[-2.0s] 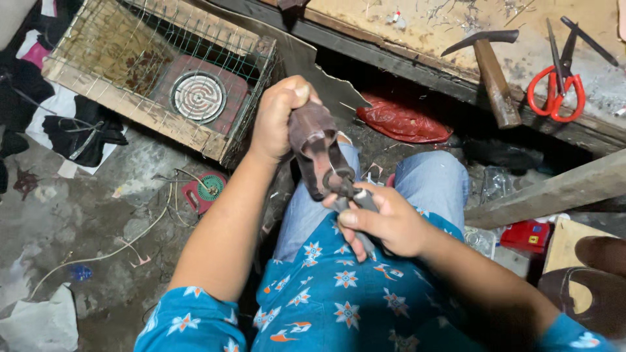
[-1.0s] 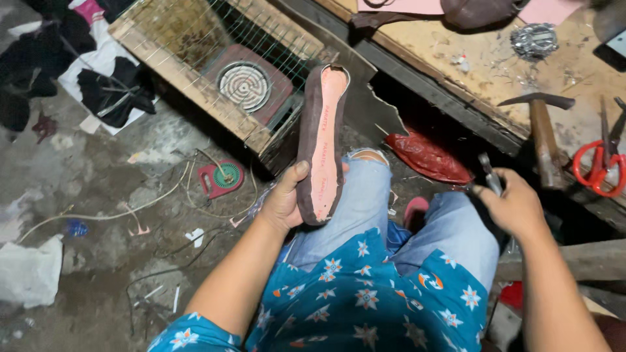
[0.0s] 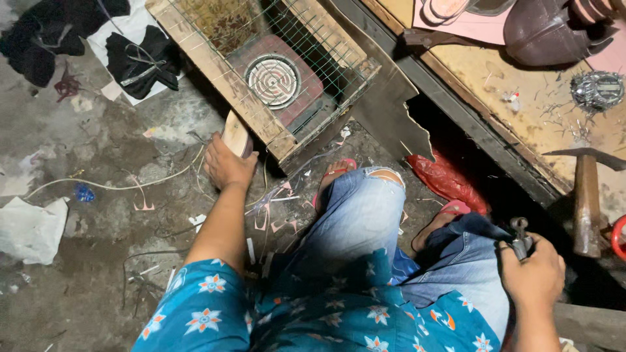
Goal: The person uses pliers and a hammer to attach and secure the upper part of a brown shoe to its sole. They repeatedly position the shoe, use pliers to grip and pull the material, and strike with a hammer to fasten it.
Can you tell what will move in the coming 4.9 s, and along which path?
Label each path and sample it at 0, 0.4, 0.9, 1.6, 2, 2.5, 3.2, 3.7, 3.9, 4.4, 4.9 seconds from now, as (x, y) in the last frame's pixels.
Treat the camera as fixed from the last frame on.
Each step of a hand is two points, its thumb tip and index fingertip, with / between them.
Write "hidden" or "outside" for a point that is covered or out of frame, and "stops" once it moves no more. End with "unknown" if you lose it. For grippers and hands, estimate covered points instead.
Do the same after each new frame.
brown shoe on wooden last: (238, 132) (256, 91) (255, 85) (256, 87) (257, 88) (216, 178) (406, 190) (413, 230) (428, 251) (433, 248) (425, 215)
metal pliers: (520, 242) (521, 244) (521, 244) (522, 244) (522, 243) (499, 237) (465, 209) (421, 282) (428, 295) (445, 287) (431, 245)
left hand: (257, 153)/(214, 128) (255, 123)/(233, 110) (253, 116)/(233, 106) (252, 122)/(232, 108) (254, 122)/(232, 106) (225, 182)/(231, 176) (377, 178)/(417, 140) (430, 200)/(413, 205) (447, 226)/(427, 225) (444, 223)/(428, 223) (411, 251)/(442, 203)
right hand: (504, 244)/(528, 242) (505, 247)/(529, 244) (504, 246)/(528, 244) (505, 246)/(528, 246) (506, 246)/(529, 247) (486, 241)/(503, 233) (422, 211)/(449, 185) (409, 306)/(398, 274) (413, 316)/(407, 285) (424, 296)/(422, 279) (413, 250)/(410, 241)

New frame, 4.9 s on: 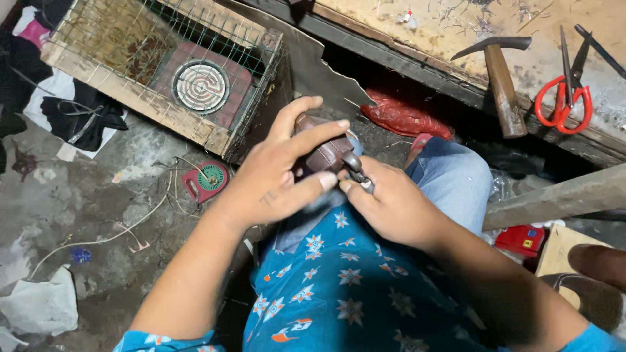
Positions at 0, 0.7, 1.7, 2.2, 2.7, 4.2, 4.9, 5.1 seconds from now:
brown shoe on wooden last: (326, 149) (325, 142) (330, 151) (316, 151) (328, 161) (322, 156) (321, 157) (326, 161)
metal pliers: (360, 176) (360, 186) (350, 173) (342, 177) (348, 192) (338, 171) (338, 177) (343, 181)
left hand: (325, 184)/(337, 132) (321, 164)/(328, 119) (328, 186)/(333, 133) (310, 165)/(317, 130) (318, 174)/(329, 136) (323, 162)/(319, 134) (322, 161)/(317, 135) (325, 171)/(319, 142)
right hand: (344, 185)/(343, 180) (356, 207)/(349, 172) (354, 187)/(370, 179) (338, 195)/(340, 177) (333, 209)/(324, 205) (343, 186)/(350, 167) (346, 182)/(343, 156) (342, 199)/(353, 179)

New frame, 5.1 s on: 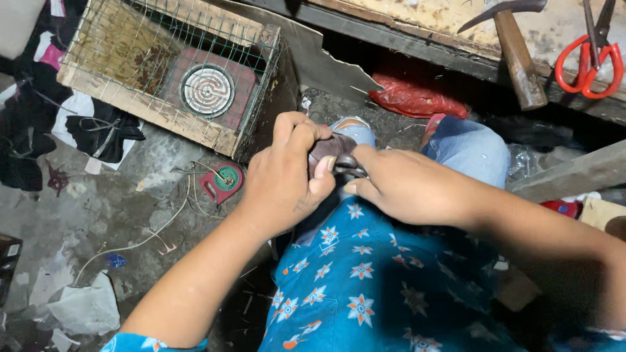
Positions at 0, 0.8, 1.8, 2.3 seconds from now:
brown shoe on wooden last: (331, 152) (323, 153) (314, 149) (317, 153)
metal pliers: (351, 170) (343, 175) (344, 196) (331, 202)
left hand: (330, 162)/(322, 133) (317, 166)/(314, 133) (301, 156)/(290, 127) (302, 160)/(293, 129)
right hand: (351, 189)/(361, 168) (336, 195)/(346, 184) (320, 186)/(308, 194) (317, 209)/(297, 187)

